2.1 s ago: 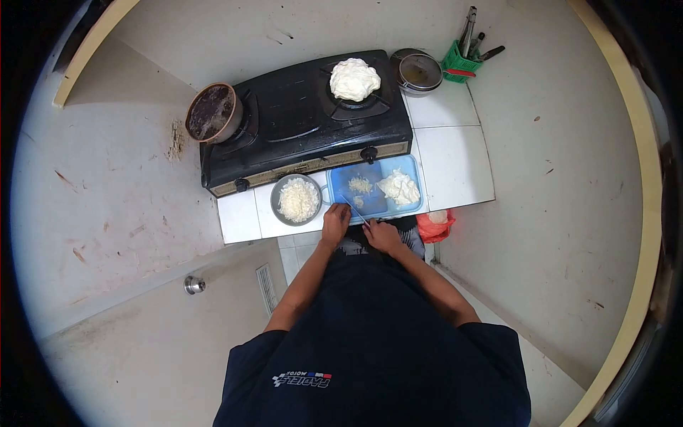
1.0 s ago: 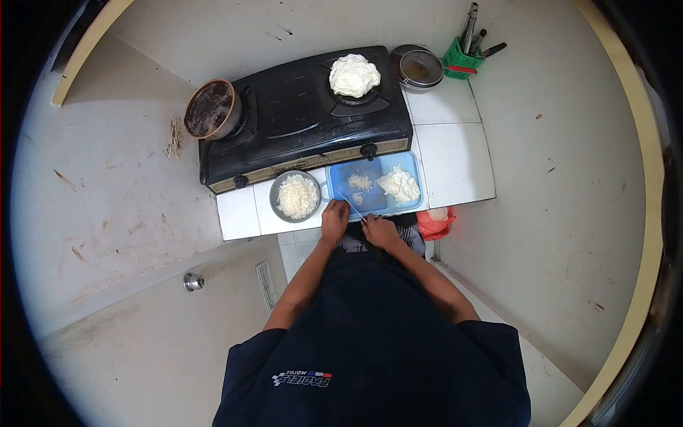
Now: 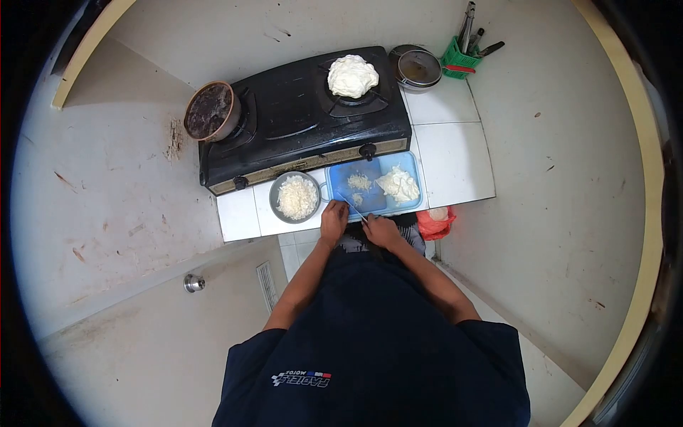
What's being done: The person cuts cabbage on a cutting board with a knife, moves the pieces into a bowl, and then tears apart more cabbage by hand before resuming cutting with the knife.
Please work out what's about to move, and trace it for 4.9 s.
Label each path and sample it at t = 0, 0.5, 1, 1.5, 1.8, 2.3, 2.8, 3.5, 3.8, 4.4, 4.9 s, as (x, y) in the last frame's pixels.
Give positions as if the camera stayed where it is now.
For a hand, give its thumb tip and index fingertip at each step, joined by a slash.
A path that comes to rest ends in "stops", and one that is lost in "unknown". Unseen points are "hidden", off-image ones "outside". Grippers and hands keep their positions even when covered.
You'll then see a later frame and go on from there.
kitchen knife with dark red handle: (357, 210) (361, 210) (356, 209) (362, 207) (356, 215) (365, 211) (364, 207) (376, 198) (391, 201) (432, 222) (441, 227)
left hand: (346, 208)/(346, 206) (346, 208)/(346, 206) (345, 207)/(346, 205) (343, 211)/(346, 206) (336, 223)/(341, 212) (340, 221)/(344, 206) (339, 221)/(342, 207) (351, 208)/(360, 183) (353, 203)/(360, 179) (407, 202)/(413, 184) (404, 187)/(405, 176)
right hand: (362, 225)/(371, 220) (366, 225)/(374, 221) (360, 224)/(369, 221) (368, 223)/(377, 219) (366, 229)/(374, 223) (371, 224)/(379, 221) (370, 220)/(379, 218) (387, 211)/(392, 205) (400, 219)/(408, 216) (429, 231)/(434, 234) (438, 235)/(441, 238)

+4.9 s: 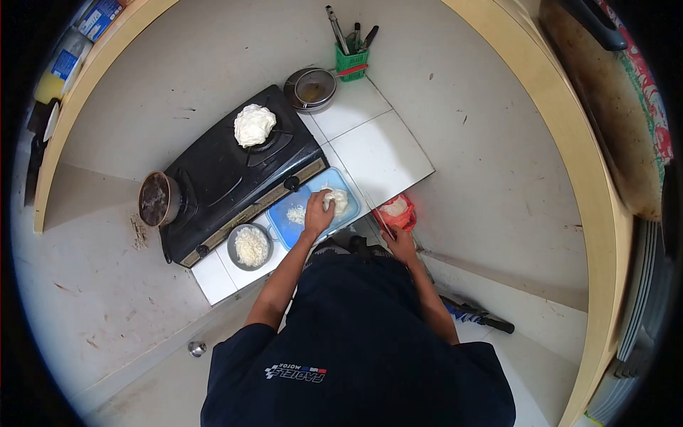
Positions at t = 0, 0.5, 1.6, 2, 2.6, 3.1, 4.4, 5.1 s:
kitchen knife with dark red handle: (383, 223) (374, 219) (379, 222) (377, 222) (335, 206) (317, 204) (301, 196) (301, 196)
white cabbage leaf piece: (330, 199) (318, 195) (310, 199) (312, 201) (306, 225) (287, 224) (290, 208) (301, 201)
left hand: (333, 202)/(331, 192) (323, 194)/(320, 191) (314, 200)/(309, 192) (312, 201)/(308, 195) (313, 225)/(306, 218) (293, 224)/(286, 214) (294, 212)/(289, 195) (301, 206)/(300, 193)
right hand: (382, 232)/(389, 233) (370, 225)/(377, 224) (376, 230)/(381, 230) (373, 229)/(379, 231) (344, 220)/(351, 219) (328, 222)/(334, 216) (304, 210)/(306, 199) (309, 206)/(310, 197)

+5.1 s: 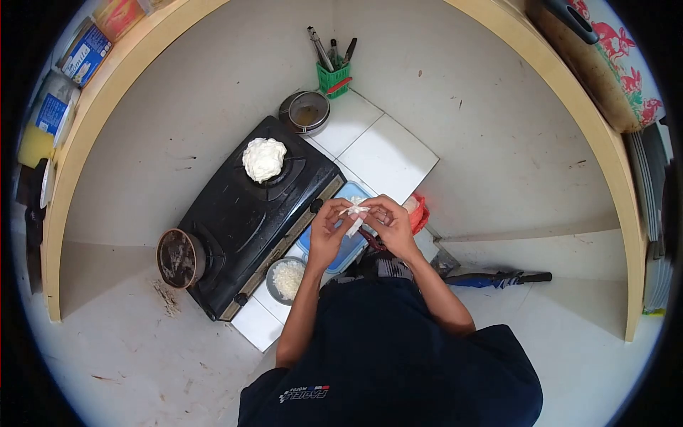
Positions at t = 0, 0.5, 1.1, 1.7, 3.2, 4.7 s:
white cabbage leaf piece: (355, 212) (357, 219) (350, 234) (349, 228) (344, 231) (345, 232)
left hand: (356, 217)/(351, 206) (349, 208)/(353, 207) (342, 221)/(348, 224) (346, 224)/(348, 224) (342, 232)/(342, 226) (345, 234)/(343, 226)
right hand: (363, 216)/(361, 207) (364, 215)/(359, 208) (360, 227)/(355, 224) (358, 223)/(353, 217) (348, 231)/(348, 225) (350, 232)/(350, 226)

